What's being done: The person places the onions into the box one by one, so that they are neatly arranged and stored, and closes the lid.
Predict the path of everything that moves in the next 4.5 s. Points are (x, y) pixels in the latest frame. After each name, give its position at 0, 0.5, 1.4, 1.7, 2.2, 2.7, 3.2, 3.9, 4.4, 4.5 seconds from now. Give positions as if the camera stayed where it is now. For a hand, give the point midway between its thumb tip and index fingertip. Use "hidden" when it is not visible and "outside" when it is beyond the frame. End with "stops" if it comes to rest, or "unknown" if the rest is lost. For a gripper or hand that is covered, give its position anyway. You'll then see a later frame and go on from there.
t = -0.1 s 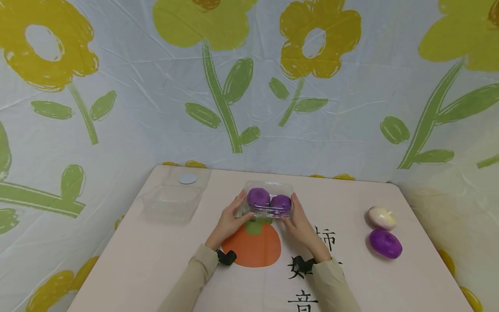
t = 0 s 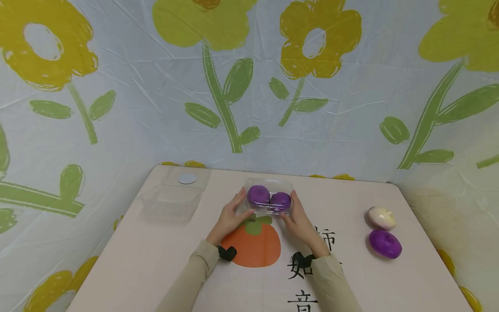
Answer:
clear plastic box of two purple onions: (269, 198) (269, 189) (269, 180) stops
clear clamshell box with oval label: (175, 197) (175, 197) (175, 197) (175, 197) (175, 197) (175, 197) (175, 197) (174, 196) (173, 205) (173, 207)
left hand: (250, 202) (251, 192) (251, 183) (251, 183) (249, 181) (223, 177) (141, 178) (135, 195) (134, 206) (133, 208)
right hand: (289, 204) (288, 195) (287, 185) (287, 185) (291, 181) (271, 176) (213, 204) (196, 205) (195, 214) (195, 218)

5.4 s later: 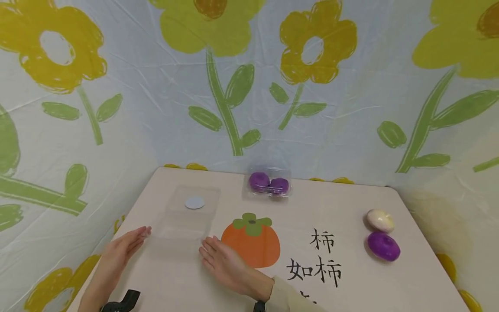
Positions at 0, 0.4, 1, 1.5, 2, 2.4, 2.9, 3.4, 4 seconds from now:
clear clamshell box with oval label: (184, 227) (195, 230) (209, 236) (224, 243) (243, 246) (258, 247) (263, 250) (267, 252) (268, 252)
left hand: (142, 231) (156, 239) (172, 251) (190, 260) (212, 264) (227, 266) (235, 267) (238, 266) (240, 262)
right hand: (210, 238) (223, 245) (241, 257) (260, 263) (280, 267) (291, 275) (298, 280) (303, 284) (308, 286)

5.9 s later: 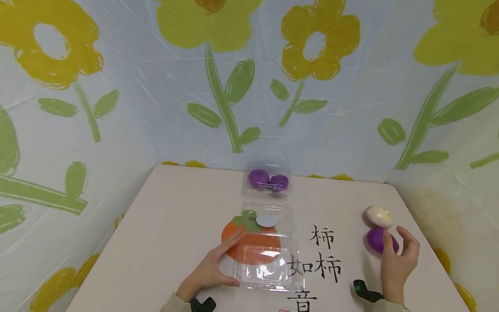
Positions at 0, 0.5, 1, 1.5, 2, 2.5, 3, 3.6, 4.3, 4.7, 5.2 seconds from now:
purple onion: (382, 241) (383, 242) (384, 242) (384, 241) (379, 231) (359, 223) (335, 222) (294, 235) (264, 252) (256, 254) (255, 254)
right hand: (395, 231) (389, 236) (387, 238) (390, 237) (382, 226) (360, 220) (335, 221) (291, 236) (260, 254) (255, 254) (253, 255)

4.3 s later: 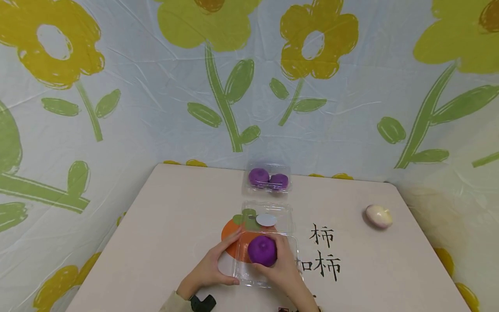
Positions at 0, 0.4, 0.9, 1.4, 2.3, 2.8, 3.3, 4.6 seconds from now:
right hand: (259, 252) (254, 252) (252, 253) (252, 254) (261, 250) (295, 240) (340, 219) (386, 216)

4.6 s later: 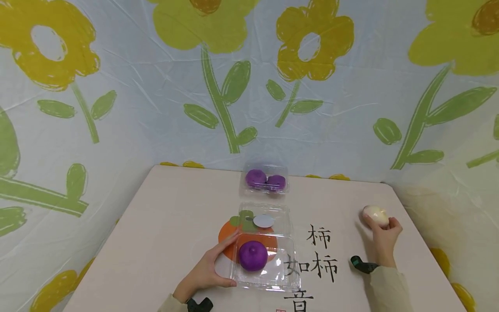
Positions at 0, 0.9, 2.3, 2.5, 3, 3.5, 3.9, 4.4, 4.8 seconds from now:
white onion: (376, 217) (375, 217) (376, 210) (373, 208) (364, 207) (344, 216) (321, 227) (301, 246) (288, 259)
right hand: (383, 217) (380, 216) (380, 210) (377, 208) (367, 210) (345, 218) (321, 229) (300, 248) (286, 261)

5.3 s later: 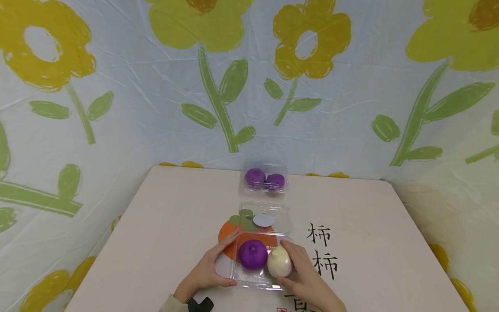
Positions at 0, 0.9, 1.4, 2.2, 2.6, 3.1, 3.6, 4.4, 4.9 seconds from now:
right hand: (280, 263) (280, 263) (289, 254) (297, 234) (295, 236) (294, 235) (294, 235) (295, 237) (294, 243)

